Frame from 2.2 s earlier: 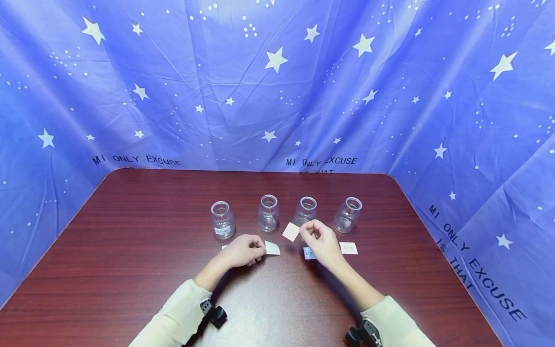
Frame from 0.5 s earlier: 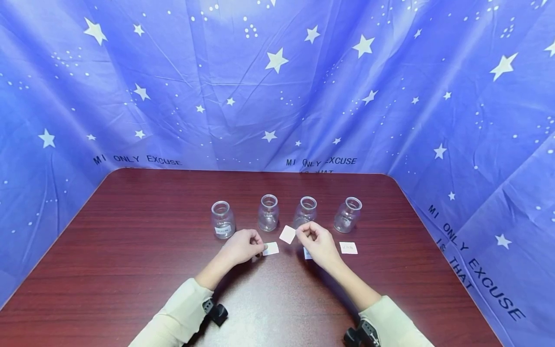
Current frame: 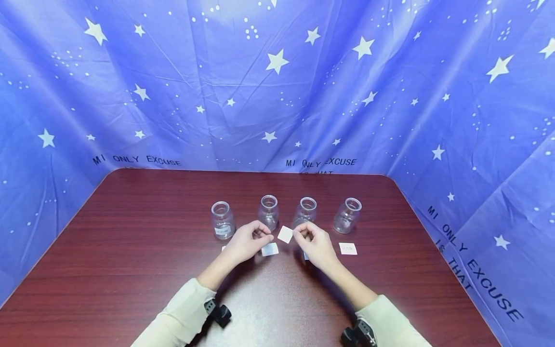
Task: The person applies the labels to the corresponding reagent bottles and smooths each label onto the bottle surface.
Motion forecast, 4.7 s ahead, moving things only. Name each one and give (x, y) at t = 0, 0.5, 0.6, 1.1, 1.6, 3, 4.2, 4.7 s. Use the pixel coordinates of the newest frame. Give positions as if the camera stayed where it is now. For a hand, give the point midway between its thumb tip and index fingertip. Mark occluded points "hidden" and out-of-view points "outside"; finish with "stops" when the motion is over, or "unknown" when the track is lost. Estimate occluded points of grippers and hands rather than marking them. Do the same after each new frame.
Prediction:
white sticker label with red border: (285, 234) (280, 235) (280, 236) (278, 232) (281, 233) (274, 229) (269, 224) (269, 222)
left hand: (274, 238) (278, 236) (278, 235) (279, 235) (277, 235) (269, 232) (266, 227) (265, 225)
right hand: (298, 234) (291, 236) (290, 237) (284, 243) (286, 241) (285, 231) (281, 225) (281, 223)

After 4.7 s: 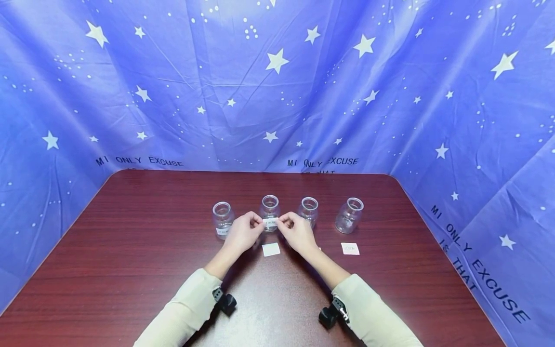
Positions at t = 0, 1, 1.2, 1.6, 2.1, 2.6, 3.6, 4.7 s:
left hand: (266, 225) (265, 217) (265, 217) (266, 217) (265, 215) (263, 217) (263, 218) (289, 238)
right hand: (282, 224) (278, 216) (279, 216) (282, 213) (281, 214) (281, 218) (281, 217) (297, 232)

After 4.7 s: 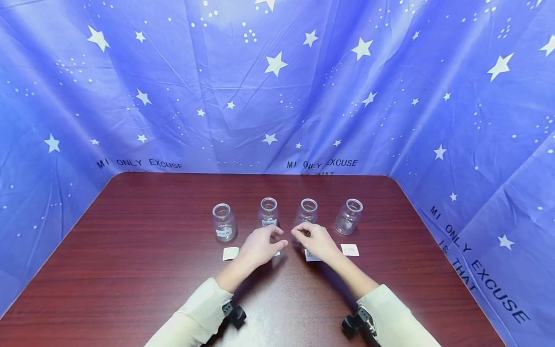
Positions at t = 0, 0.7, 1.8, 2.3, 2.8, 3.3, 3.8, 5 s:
left hand: (289, 239) (305, 250) (311, 260) (311, 259) (311, 259) (311, 259) stops
right hand: (296, 233) (317, 246) (324, 257) (324, 258) (321, 257) (319, 258) (320, 255) (316, 253)

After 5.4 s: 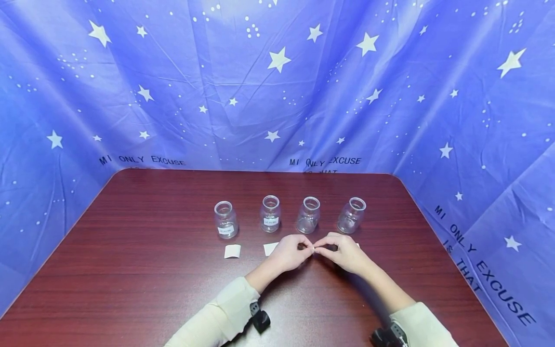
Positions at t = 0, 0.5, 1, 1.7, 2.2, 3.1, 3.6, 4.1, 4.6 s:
white sticker label with red border: (315, 249) (316, 247) (319, 244) (324, 236) (328, 234) (324, 235) (322, 236) (319, 236) (315, 235)
pale label backing paper: hidden hidden (316, 243) (315, 241) (317, 242) (316, 255) stops
left hand: (317, 252) (317, 251) (317, 250) (313, 250) (313, 252) (310, 265) (310, 266) (312, 251) (316, 237)
right hand: (319, 251) (321, 249) (328, 246) (336, 239) (342, 235) (339, 236) (337, 236) (333, 236) (327, 236)

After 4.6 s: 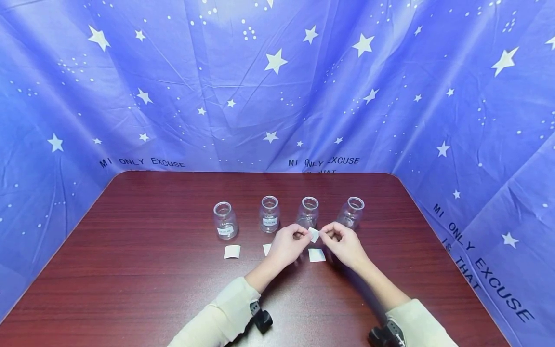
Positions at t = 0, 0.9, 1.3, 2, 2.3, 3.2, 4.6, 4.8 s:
white sticker label with red border: (314, 234) (313, 230) (314, 228) (313, 228) (311, 227) stops
left hand: (315, 237) (312, 234) (310, 233) (310, 231) (308, 230) (306, 228) (304, 220) (304, 220)
right hand: (325, 236) (316, 240) (318, 239) (326, 231) (324, 230) (321, 227) (319, 219) (320, 219)

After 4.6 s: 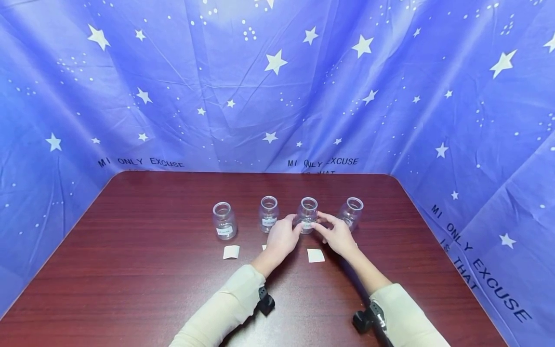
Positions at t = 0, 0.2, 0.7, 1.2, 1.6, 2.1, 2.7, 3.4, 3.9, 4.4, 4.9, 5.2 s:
white sticker label on backing paper: (355, 248) (355, 248) (355, 248) (355, 248) (355, 248) (355, 248) (355, 248) (350, 248) (350, 248) (351, 248) (349, 241) (348, 237)
left hand: (303, 220) (303, 220) (302, 222) (302, 222) (303, 220) (302, 224) (327, 243) (348, 251) (349, 253) (349, 252) (346, 245) (344, 246)
right hand: (318, 220) (319, 219) (319, 219) (319, 222) (320, 220) (324, 221) (347, 236) (360, 249) (359, 251) (360, 251) (359, 246) (357, 241)

